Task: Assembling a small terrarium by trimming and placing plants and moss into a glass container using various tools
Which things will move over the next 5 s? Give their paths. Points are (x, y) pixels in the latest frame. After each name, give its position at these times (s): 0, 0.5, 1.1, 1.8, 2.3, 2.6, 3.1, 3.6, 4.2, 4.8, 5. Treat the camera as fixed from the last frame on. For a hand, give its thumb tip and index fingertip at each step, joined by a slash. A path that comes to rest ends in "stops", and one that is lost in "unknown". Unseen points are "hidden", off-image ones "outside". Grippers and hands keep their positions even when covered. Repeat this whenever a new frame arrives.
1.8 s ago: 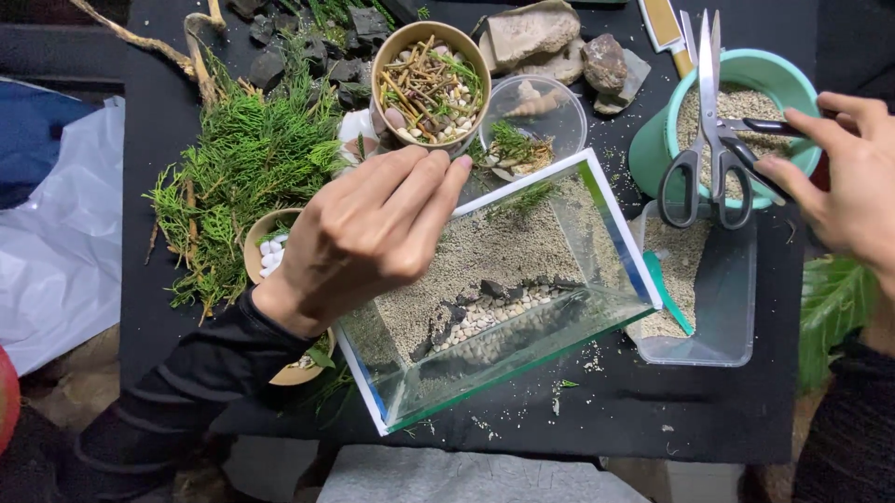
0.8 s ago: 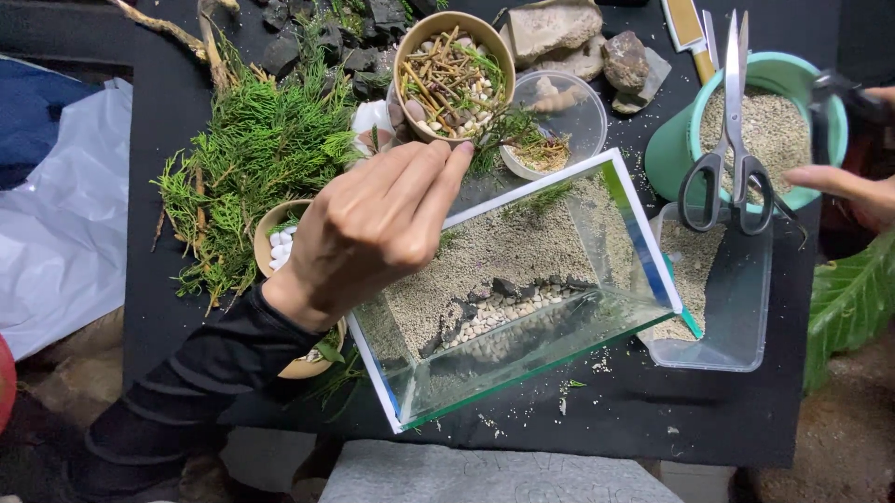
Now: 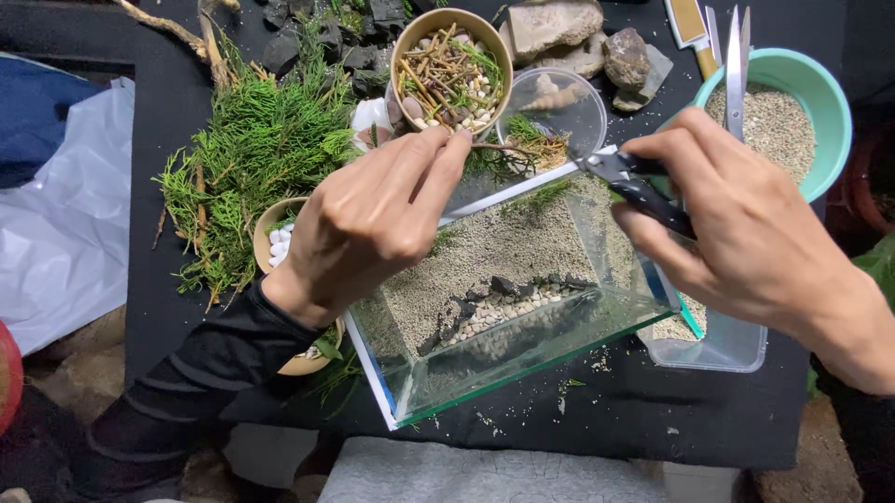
black-handled cutting pliers: (636, 182) (599, 179) (596, 162) (592, 147) (593, 141) (597, 143) (595, 141) (596, 133) (606, 116) (574, 142) (571, 144)
small green conifer sprig: (503, 152) (502, 142) (499, 137) (497, 133) (497, 130) (498, 132) (499, 130) (495, 123) (479, 133) stops
left hand: (440, 145)/(458, 132) (443, 139)/(455, 128) (449, 141)/(460, 128) (446, 142)/(460, 121) (441, 140)/(457, 113) (445, 140)/(460, 115) (446, 140)/(462, 115) (440, 125)/(459, 107) (430, 130)/(440, 115) (435, 137)/(447, 123) (436, 136)/(446, 123)
right hand: (624, 215)/(632, 156) (588, 212)/(576, 146) (583, 196)/(574, 126) (575, 180)/(563, 99) (581, 163)/(553, 110) (581, 165)/(551, 119) (589, 157)/(554, 124) (573, 144)/(559, 124) (600, 140)/(567, 89) (565, 164)/(542, 112) (559, 166)/(536, 114)

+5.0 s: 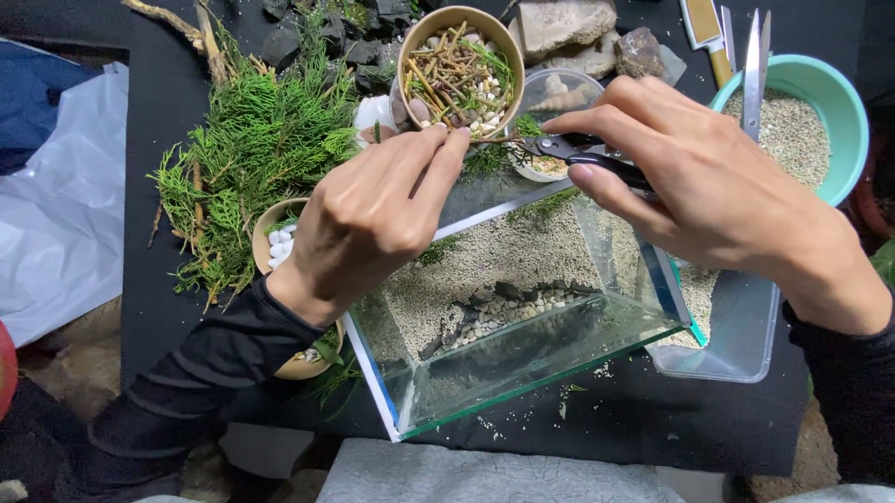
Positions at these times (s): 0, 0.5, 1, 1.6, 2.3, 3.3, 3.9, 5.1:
black-handled cutting pliers: (585, 154) (580, 152) (582, 150) (586, 149) (592, 151) (612, 139) (625, 136) (597, 154)
right hand: (572, 176)/(548, 120) (575, 174)/(543, 125) (577, 170)/(543, 122) (579, 168)/(541, 122) (573, 164)/(546, 132) (593, 162)/(556, 100) (601, 156)/(568, 92) (577, 172)/(561, 122)

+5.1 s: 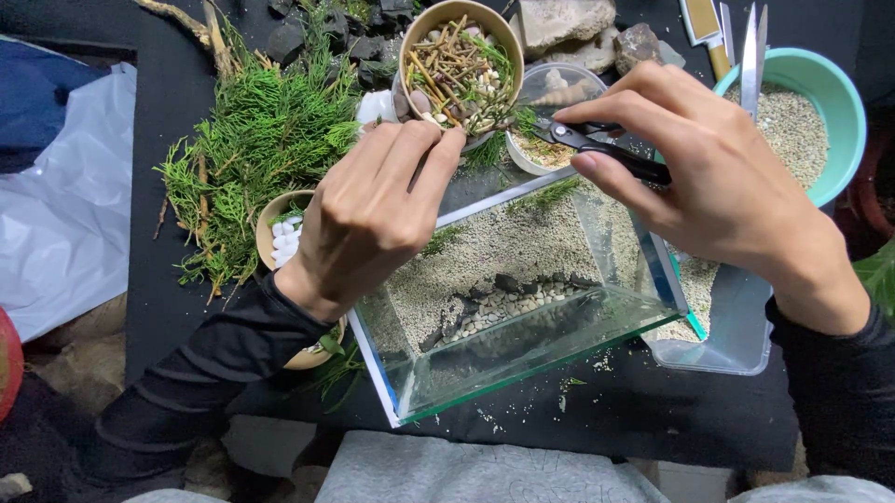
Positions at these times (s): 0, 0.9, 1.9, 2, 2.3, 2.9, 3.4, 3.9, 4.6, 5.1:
black-handled cutting pliers: (594, 144) (560, 137) (547, 140) (545, 141) (562, 142) (570, 139) (582, 90) (583, 47) (618, 68) (861, 81)
small green conifer sprig: (492, 126) (492, 128) (484, 128) (483, 128) (476, 126) (479, 113) (484, 102) (493, 76) (471, 74) (482, 91)
left hand: (446, 136)/(451, 129) (449, 137)/(450, 129) (434, 136)/(438, 130) (434, 134)/(438, 131) (429, 137)/(433, 131) (433, 131)/(436, 135) (448, 135)/(447, 130) (453, 136)/(431, 110) (429, 128)/(432, 112) (428, 133)/(440, 121)
right hand: (575, 162)/(559, 113) (553, 158)/(527, 122) (538, 158)/(526, 127) (537, 157)/(524, 124) (544, 158)/(534, 121) (567, 157)/(553, 112) (519, 125)/(541, 63) (520, 74)/(538, 18) (572, 56)/(564, 30) (849, 100)/(841, 77)

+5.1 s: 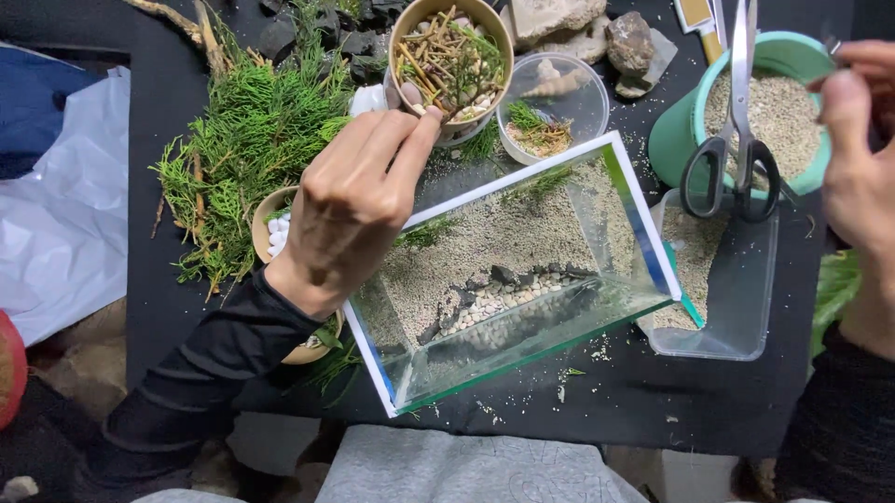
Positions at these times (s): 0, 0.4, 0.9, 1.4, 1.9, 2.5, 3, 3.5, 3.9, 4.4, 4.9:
black-handled cutting pliers: (836, 56) (818, 135) (799, 121) (781, 134) stops
small green conifer sprig: (468, 81) (481, 140) (487, 151) (480, 157) (492, 133) (473, 138) (474, 145) hidden hidden hidden hidden
curved metal tweezers: (787, 191) (787, 191) (775, 168) (765, 150) (717, 189) (538, 194) (548, 198) (568, 254) hidden hidden hidden
left hand: (415, 125)/(427, 112) (439, 135)/(440, 126) (433, 135)/(435, 129) (435, 137)/(426, 137) (440, 148)/(443, 142) (444, 154)/(439, 145) (470, 176)/(446, 147) (513, 228)/(473, 204) (486, 210)/(474, 207) (477, 211)/(478, 195) (480, 207)/(486, 196)
right hand: (837, 83)/(829, 60) (782, 141)/(803, 108) (763, 144)/(758, 140) (769, 168)/(760, 139) (727, 191)/(720, 156) (538, 195)/(528, 171) (539, 194)/(527, 159) (573, 242)/(588, 246) (579, 222)/(577, 233) (572, 220)/(569, 229) (562, 214)/(560, 226)

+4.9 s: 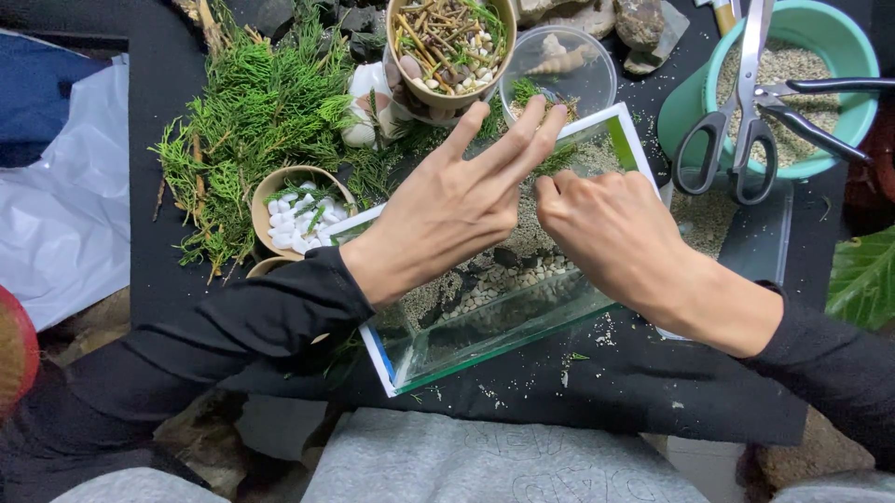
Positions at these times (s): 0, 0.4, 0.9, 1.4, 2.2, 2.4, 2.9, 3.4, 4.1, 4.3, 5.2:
left hand: (488, 185)/(493, 174) (486, 185)/(476, 180) (492, 185)/(482, 176) (493, 184)/(483, 175) (498, 181)/(495, 167) (483, 190)/(475, 189) (492, 185)/(507, 157) (477, 189)/(491, 172) (470, 192)/(482, 180) (466, 194)/(472, 184) (471, 192)/(470, 191)
right hand: (572, 194)/(570, 205) (584, 207)/(575, 209) (574, 201)/(571, 210) (577, 204)/(569, 210) (569, 195)/(570, 218) (569, 193)/(568, 215) (562, 193)/(562, 214) (574, 195)/(569, 213) (577, 208)/(560, 216) (581, 202)/(563, 216) (618, 209)/(596, 219)

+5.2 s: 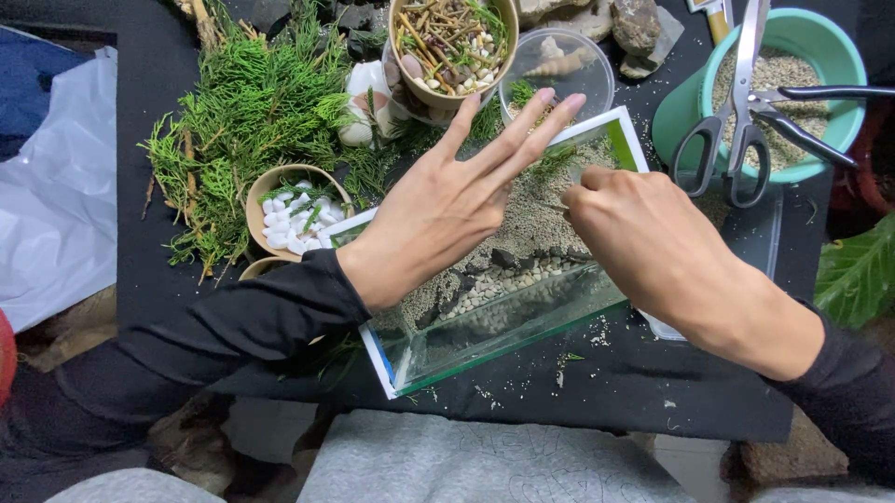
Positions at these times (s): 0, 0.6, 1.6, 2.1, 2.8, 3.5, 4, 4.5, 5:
curved metal tweezers: (564, 208) hidden (569, 206) (574, 210) (694, 144) (610, 194) (598, 200) (591, 208) (586, 209)
left hand: (471, 193)/(470, 193) (474, 194)/(475, 186) (479, 191)/(481, 180) (470, 192)/(463, 200) (366, 131)/(354, 36) (261, 147)/(262, 138) (218, 105)/(230, 112) (209, 154)/(187, 134) (247, 195)/(220, 176)
right hand: (616, 211)/(594, 221) (587, 211)/(570, 219) (619, 205)/(605, 230) (616, 211)/(605, 231) (707, 161)/(683, 96) (594, 195)/(599, 169) (583, 201)/(584, 171) (577, 204)/(574, 178) (572, 207)/(567, 179)

